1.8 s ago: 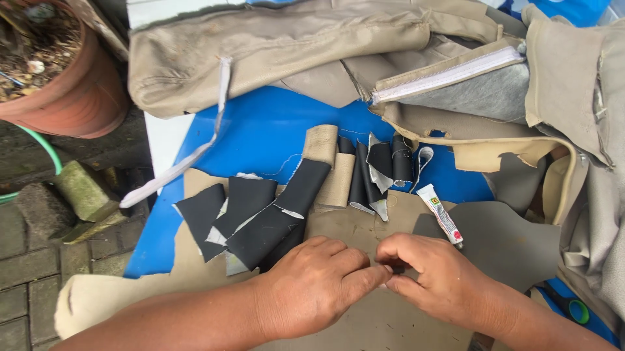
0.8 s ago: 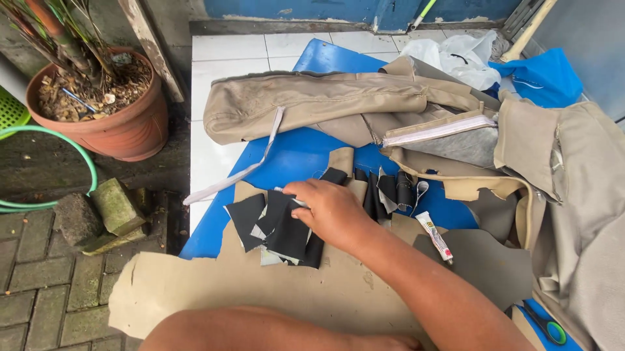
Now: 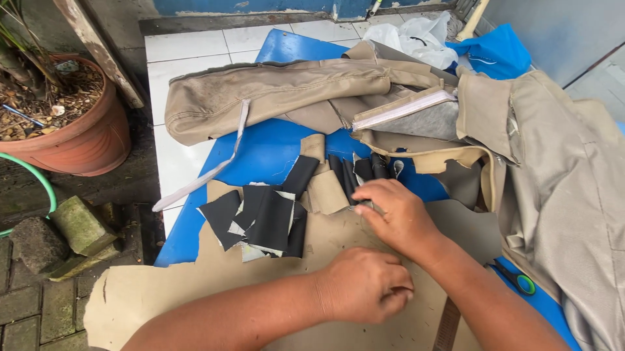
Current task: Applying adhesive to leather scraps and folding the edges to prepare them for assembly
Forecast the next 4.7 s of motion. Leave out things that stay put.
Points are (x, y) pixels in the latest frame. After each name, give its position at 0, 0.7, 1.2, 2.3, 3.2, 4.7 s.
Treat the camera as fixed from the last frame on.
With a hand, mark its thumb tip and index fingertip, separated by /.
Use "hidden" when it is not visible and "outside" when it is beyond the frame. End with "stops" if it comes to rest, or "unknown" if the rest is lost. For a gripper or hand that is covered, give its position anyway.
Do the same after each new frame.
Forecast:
narrow black folded leather scrap: (299, 175) (297, 181) (272, 187) (259, 181) stops
beige square leather scrap: (329, 192) hidden hidden hidden (372, 217) (368, 205)
left hand: (400, 292)/(406, 291) (394, 304)/(389, 299) (396, 310)/(402, 292) (397, 310)/(403, 290) (404, 286)/(390, 291) (379, 230)/(382, 234)
right hand: (358, 208)/(355, 196) (315, 187)/(295, 181) (290, 194)/(275, 190) (300, 192)/(281, 191) (387, 215)/(391, 200) (392, 221)/(386, 225)

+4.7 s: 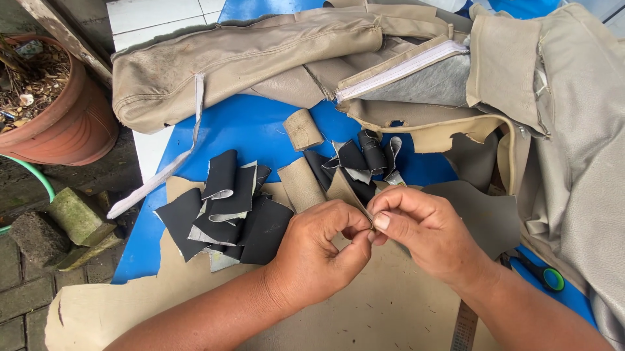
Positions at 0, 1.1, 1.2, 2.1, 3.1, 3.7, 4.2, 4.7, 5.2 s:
beige square leather scrap: (350, 198) (381, 246) (378, 248) (358, 263) (358, 260) (359, 270) (363, 269) (361, 228) (351, 249)
white glue tube: (395, 180) (405, 191) (407, 192) (367, 219) (381, 195) stops
left hand: (360, 233)/(363, 240) (358, 241)/(378, 216) (355, 241)/(377, 206) (350, 254)/(335, 226) (342, 252)/(337, 226) (348, 297)/(336, 264) (356, 250)/(352, 243) (353, 222)/(329, 241) (350, 227)/(326, 251)
right hand: (378, 219)/(372, 222) (413, 215)/(418, 190) (424, 208)/(415, 191) (368, 226)/(366, 218) (385, 251)/(379, 212) (395, 288)/(385, 294) (384, 267)/(393, 269) (373, 241)/(372, 207) (373, 236)/(374, 238)

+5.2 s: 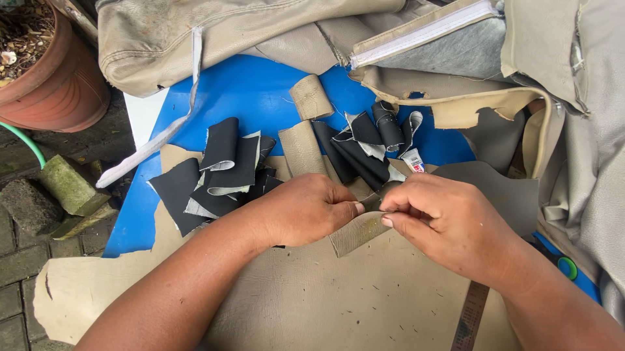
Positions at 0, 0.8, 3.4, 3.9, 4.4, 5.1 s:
beige square leather scrap: (361, 228) (366, 226) (264, 201) stops
long beige leather scrap: (303, 150) (303, 150) (296, 151) (307, 159) (366, 198) (414, 243)
left hand: (361, 206)/(334, 230) (358, 226)/(343, 233) unknown
right hand: (386, 216)/(388, 218) (379, 220)/(380, 220) (326, 163)/(298, 166) (323, 190)/(314, 184) (405, 233)/(395, 220) (419, 209)/(412, 204)

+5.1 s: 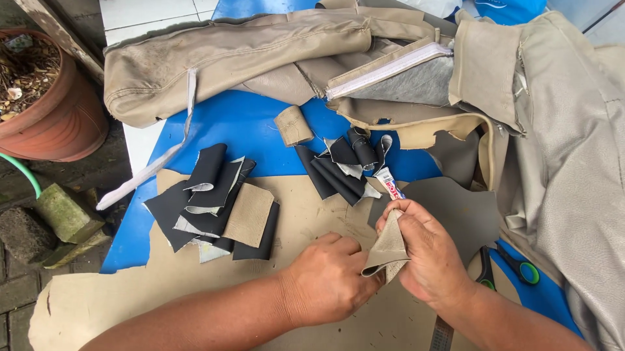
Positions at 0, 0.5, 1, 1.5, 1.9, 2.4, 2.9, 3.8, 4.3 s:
long beige leather scrap: (387, 249) (373, 227) (392, 238) (384, 238) (365, 259) (375, 274) (366, 278) (369, 276) (366, 273)
white glue tube: (390, 184) (390, 184) (390, 184) (390, 184) (398, 190) (399, 224) (371, 233) (402, 218) (412, 200)
left hand: (375, 274)/(363, 285) (362, 231)/(356, 245) (362, 290)/(363, 269) (351, 208)/(361, 212) (333, 246)/(351, 216) (345, 256)/(350, 233) (347, 262)/(335, 246) (347, 267)/(334, 249) (340, 250)/(335, 241)
right hand: (393, 220)/(386, 215) (394, 235)/(388, 226) (406, 204)/(401, 189) (397, 231)/(383, 204) (400, 211)/(407, 192) (388, 240)/(383, 232) (371, 241)/(363, 226) (408, 236)/(422, 229) (392, 256)/(385, 242)

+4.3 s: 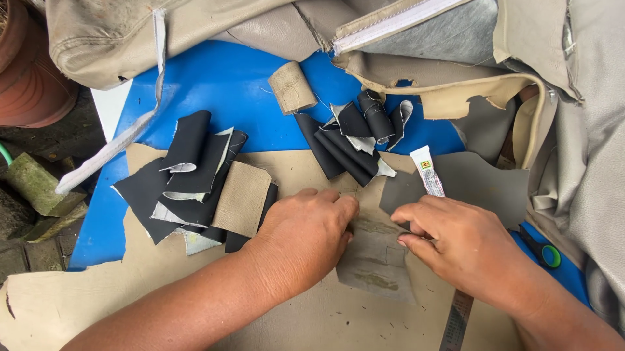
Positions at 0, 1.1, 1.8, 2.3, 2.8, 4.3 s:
long beige leather scrap: (374, 257) (380, 250) (382, 246) (388, 245) (383, 255) hidden
left hand: (344, 232)/(339, 221) (368, 307)/(357, 275) (373, 268)/(372, 233) (364, 254)/(389, 229) (357, 240)/(370, 237) (350, 168)/(317, 96)
right hand: (404, 238)/(396, 223) (385, 270)/(413, 256) (393, 250)/(403, 243) (392, 255)/(395, 235) (379, 268)/(378, 238) (386, 234)/(383, 222)

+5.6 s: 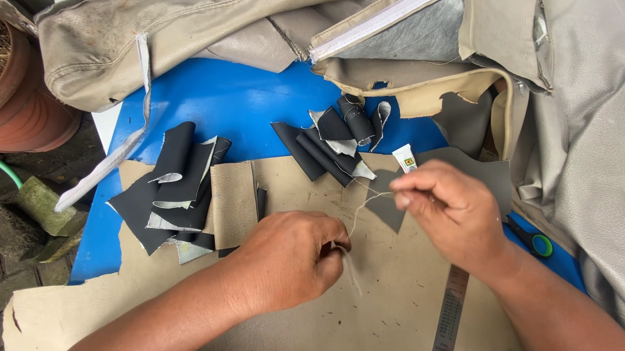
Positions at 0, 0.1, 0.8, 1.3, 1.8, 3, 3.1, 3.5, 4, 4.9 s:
small curled beige leather scrap: (344, 263) (358, 261) (362, 253) (367, 253) (360, 239) (362, 246) (360, 244) (360, 243) (366, 250) (364, 257)
white glue tube: (406, 161) (406, 161) (406, 161) (410, 171) (379, 283) (393, 283) (382, 288) (382, 288) (409, 193) (384, 182)
loose beige thread: (366, 202) (383, 187) (383, 187) (383, 187) (383, 187) (383, 187) (383, 187) (383, 187) (383, 187) hidden
left hand: (330, 254)/(346, 252) (355, 256)/(344, 254) (328, 239)/(314, 240) (357, 281)/(336, 247) (349, 274)/(337, 249) (349, 282)/(337, 250) (348, 281)/(336, 250) (347, 274)/(336, 252) (347, 256)/(341, 206) (341, 251)/(340, 217)
right hand: (397, 201)/(394, 187) (407, 176)/(411, 146) (366, 247)/(354, 204) (406, 202)/(420, 174) (376, 289)/(366, 290) (383, 284)/(386, 292) (373, 286)/(368, 293) (375, 287)/(366, 294) (411, 223)/(414, 178) (373, 242)/(363, 210)

